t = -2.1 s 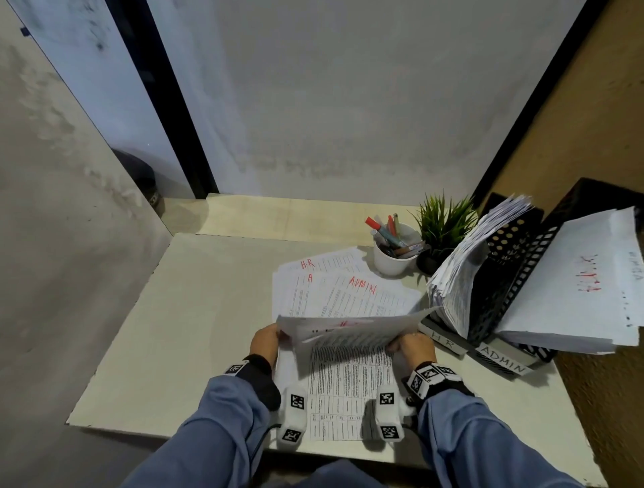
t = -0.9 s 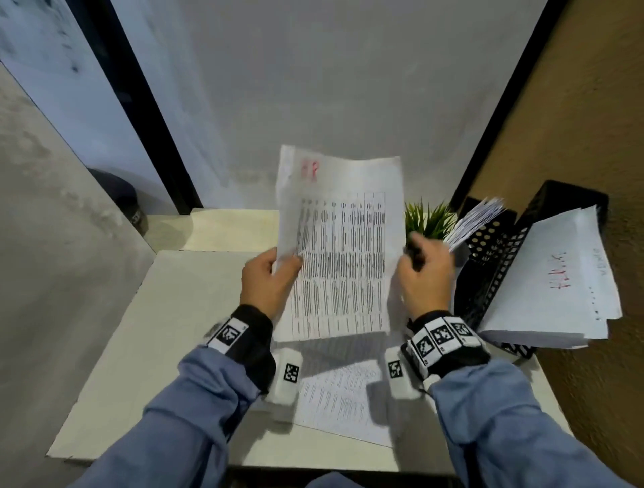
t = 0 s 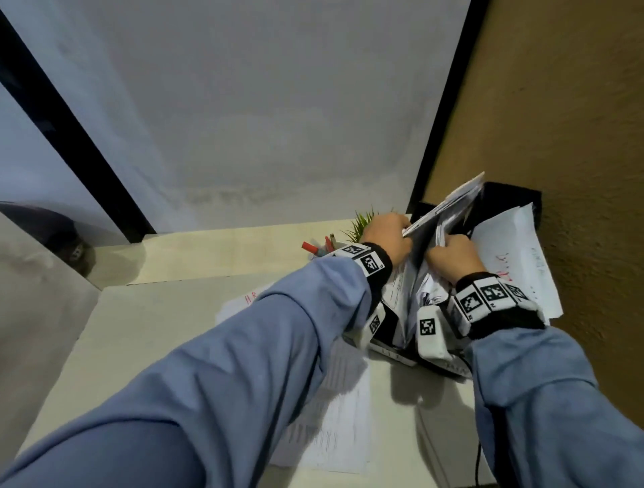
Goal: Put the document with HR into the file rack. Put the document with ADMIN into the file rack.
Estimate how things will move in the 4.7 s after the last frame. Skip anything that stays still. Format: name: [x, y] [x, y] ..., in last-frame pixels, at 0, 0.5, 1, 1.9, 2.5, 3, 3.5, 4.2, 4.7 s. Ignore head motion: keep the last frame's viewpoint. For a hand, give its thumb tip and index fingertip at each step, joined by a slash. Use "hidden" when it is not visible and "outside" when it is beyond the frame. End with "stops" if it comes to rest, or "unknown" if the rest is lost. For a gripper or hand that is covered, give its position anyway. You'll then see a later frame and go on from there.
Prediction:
printed sheets marked HR: [428, 236] [409, 263] hidden hidden hidden hidden hidden hidden hidden
printed sheets marked ADMIN: [332, 413] [332, 413] [332, 413] [280, 419] [294, 416] [302, 414] [308, 407] [301, 399] [293, 378]
thick stack of curled papers: [438, 252] [416, 265] [398, 271] stops
left hand: [404, 239]/[409, 231] [394, 244]/[386, 249] [249, 368]/[234, 362] [246, 372]/[239, 375] [243, 361]/[238, 360] [227, 362]/[228, 350] [227, 369]/[239, 356] [258, 353]/[260, 363] [229, 340]/[229, 349]
right hand: [433, 255]/[426, 254] [407, 259]/[418, 253] [336, 369]/[344, 358] [360, 385]/[349, 383] [369, 377]/[367, 381] [376, 367]/[370, 369] [374, 369]/[368, 370] [353, 372]/[356, 362] [360, 354]/[364, 345]

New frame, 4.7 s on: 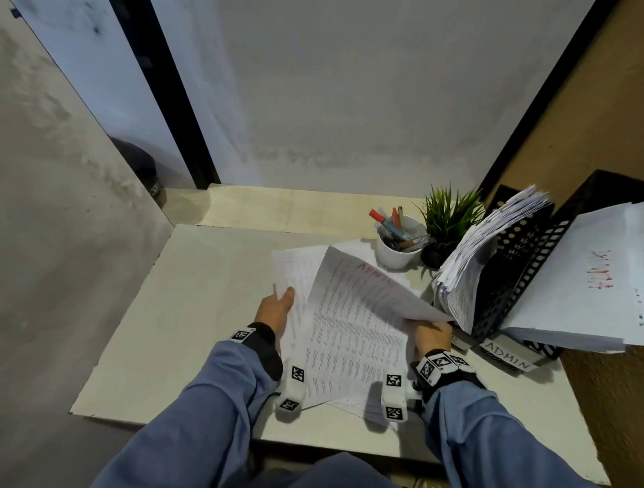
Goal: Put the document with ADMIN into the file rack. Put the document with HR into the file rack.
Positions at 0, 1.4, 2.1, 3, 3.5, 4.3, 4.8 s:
printed sheets marked ADMIN: [357, 332] [364, 294] outside [586, 266] [585, 275] stops
printed sheets marked HR: hidden hidden [474, 291] [474, 291] [474, 291] [361, 354] [356, 363]
stack of white ADMIN papers: [582, 280] [582, 280] [581, 293] [604, 300] [590, 335] stops
left hand: [293, 288]/[289, 297] [334, 288]/[329, 276] [594, 224]/[608, 206] [578, 329]/[561, 303] [327, 341]/[301, 311] [291, 334]/[300, 337] [289, 327]/[295, 331]
right hand: [414, 327]/[418, 319] [406, 299]/[409, 294] [596, 300]/[612, 310] [612, 288]/[624, 285] [398, 355]/[398, 348] stops

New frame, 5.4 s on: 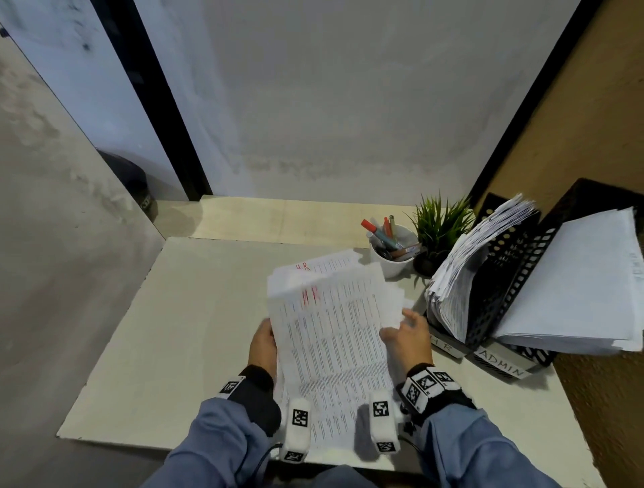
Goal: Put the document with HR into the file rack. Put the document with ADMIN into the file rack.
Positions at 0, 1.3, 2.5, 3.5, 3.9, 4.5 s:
printed sheets marked HR: [337, 352] [462, 218] [470, 241] hidden hidden hidden
printed sheets marked ADMIN: hidden [363, 350] [363, 350] [347, 367] stops
thick stack of curled papers: [465, 260] [502, 241] [464, 258] stops
left hand: [280, 316]/[293, 324] [419, 204]/[412, 208] [317, 309]/[312, 307] [288, 352]/[302, 349] [287, 332]/[295, 330] [281, 328]/[294, 322]
right hand: [381, 333]/[395, 311] [490, 266]/[493, 263] [391, 316]/[393, 329] [390, 346]/[392, 328] [386, 355]/[386, 345] [390, 360]/[390, 347]

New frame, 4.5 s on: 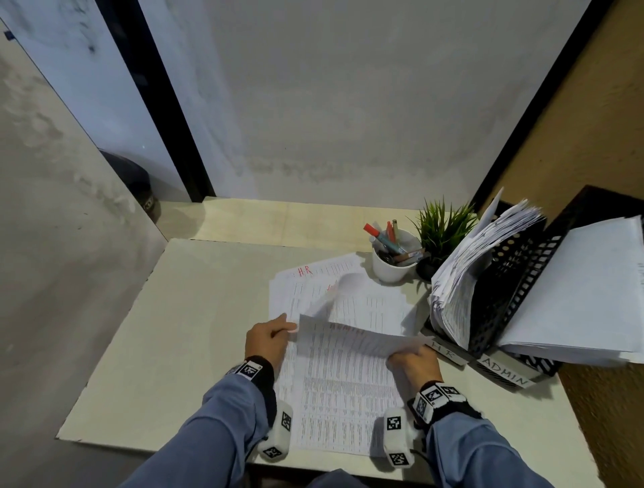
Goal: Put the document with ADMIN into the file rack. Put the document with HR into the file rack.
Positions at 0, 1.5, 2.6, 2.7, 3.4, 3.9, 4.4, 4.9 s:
printed sheets marked ADMIN: [350, 372] [488, 240] [576, 274] [575, 275] [566, 262] stops
printed sheets marked HR: hidden [350, 346] [350, 346] [350, 346] [350, 346] [343, 366] [348, 378] [353, 380]
stack of white ADMIN papers: [574, 354] [559, 323] [594, 304] [596, 303] [592, 300] stops
left hand: [282, 332]/[296, 327] [450, 253]/[423, 282] [534, 345]/[538, 298] [520, 340]/[536, 303] [302, 350]/[283, 335] [299, 349]/[302, 340] [294, 325]/[302, 344] [306, 328]/[317, 330]
right hand: [391, 366]/[392, 353] [603, 282]/outside [600, 314]/[612, 299] [602, 314]/[622, 297] [390, 355]/[390, 339] [391, 368]/[389, 360] [388, 380]/[393, 366] [387, 374]/[384, 360]

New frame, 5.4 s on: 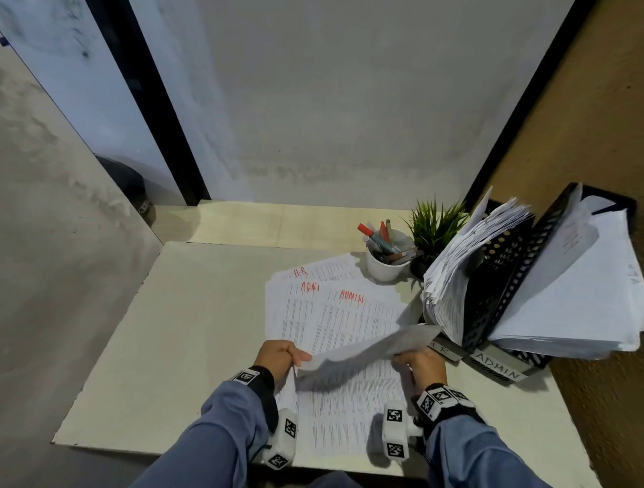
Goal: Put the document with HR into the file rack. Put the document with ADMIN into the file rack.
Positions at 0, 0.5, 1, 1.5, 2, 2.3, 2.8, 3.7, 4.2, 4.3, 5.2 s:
printed sheets marked HR: [357, 382] [352, 325] [347, 302] [414, 222] [503, 234] [486, 242] [459, 245] hidden hidden hidden hidden
printed sheets marked ADMIN: [347, 320] [347, 320] [347, 320] [347, 320] [347, 320] [347, 320] [347, 320] [342, 383] [341, 365] [340, 361] [340, 297]
thick stack of curled papers: [459, 264] [459, 264] [459, 264] [488, 239] [518, 221] [502, 242] [462, 265] stops
left hand: [282, 367]/[299, 362] [312, 303]/[314, 296] [309, 324]/[314, 314] [367, 214]/[362, 221] [485, 226]/[477, 227] [481, 248]/[465, 268] [311, 336]/[292, 326] [277, 351]/[269, 338] [268, 340]/[278, 334] [265, 344]/[279, 341] [310, 307]/[302, 293]
right hand: [396, 366]/[397, 354] [393, 312]/[396, 300] [383, 311]/[379, 310] [459, 263]/[466, 264] [506, 245]/[500, 228] [480, 263]/[483, 261] [388, 348]/[385, 350] [397, 370]/[391, 364] [393, 366]/[387, 361] [389, 360]/[387, 355] [380, 302]/[377, 294]

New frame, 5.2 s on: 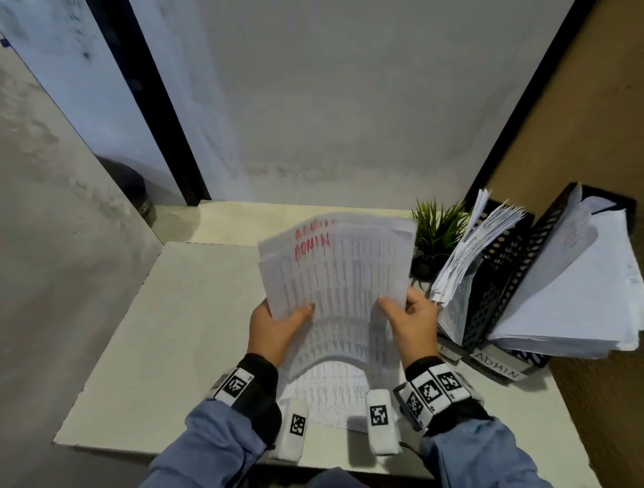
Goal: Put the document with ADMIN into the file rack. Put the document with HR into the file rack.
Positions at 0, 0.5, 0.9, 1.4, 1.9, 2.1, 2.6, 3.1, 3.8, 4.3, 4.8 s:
printed sheets marked ADMIN: [553, 260] [553, 260] [585, 261] hidden hidden hidden hidden hidden hidden hidden hidden
printed sheets marked ADMIN: [340, 297] [460, 249] outside outside [633, 252] [595, 271] [558, 276] stops
printed sheets marked HR: [332, 392] [332, 392] [332, 392] [332, 392] [332, 392] [332, 392] [332, 392] [332, 392] [338, 348] [353, 350] [340, 356]
stack of white ADMIN papers: [576, 294] [576, 294] [547, 304] [560, 322] [589, 315] [584, 329] [556, 338] stops
left hand: [310, 307]/[302, 293] [388, 267]/[376, 299] [536, 235]/[560, 203] [544, 304]/[576, 254] [545, 313]/[557, 265] [552, 324]/[539, 278] [457, 312]/[460, 308] [293, 342]/[276, 336] [301, 343]/[293, 338] [280, 340]/[277, 331] [283, 352]/[289, 345]
right hand: [380, 302]/[377, 294] [502, 262]/[507, 238] [598, 274]/[634, 278] [589, 303]/[597, 307] [619, 282]/[623, 276] [619, 293]/outside [603, 247]/[601, 219] [389, 358]/[403, 342] [376, 343]/[379, 332] [396, 367]/[392, 352] [382, 362]/[381, 346]

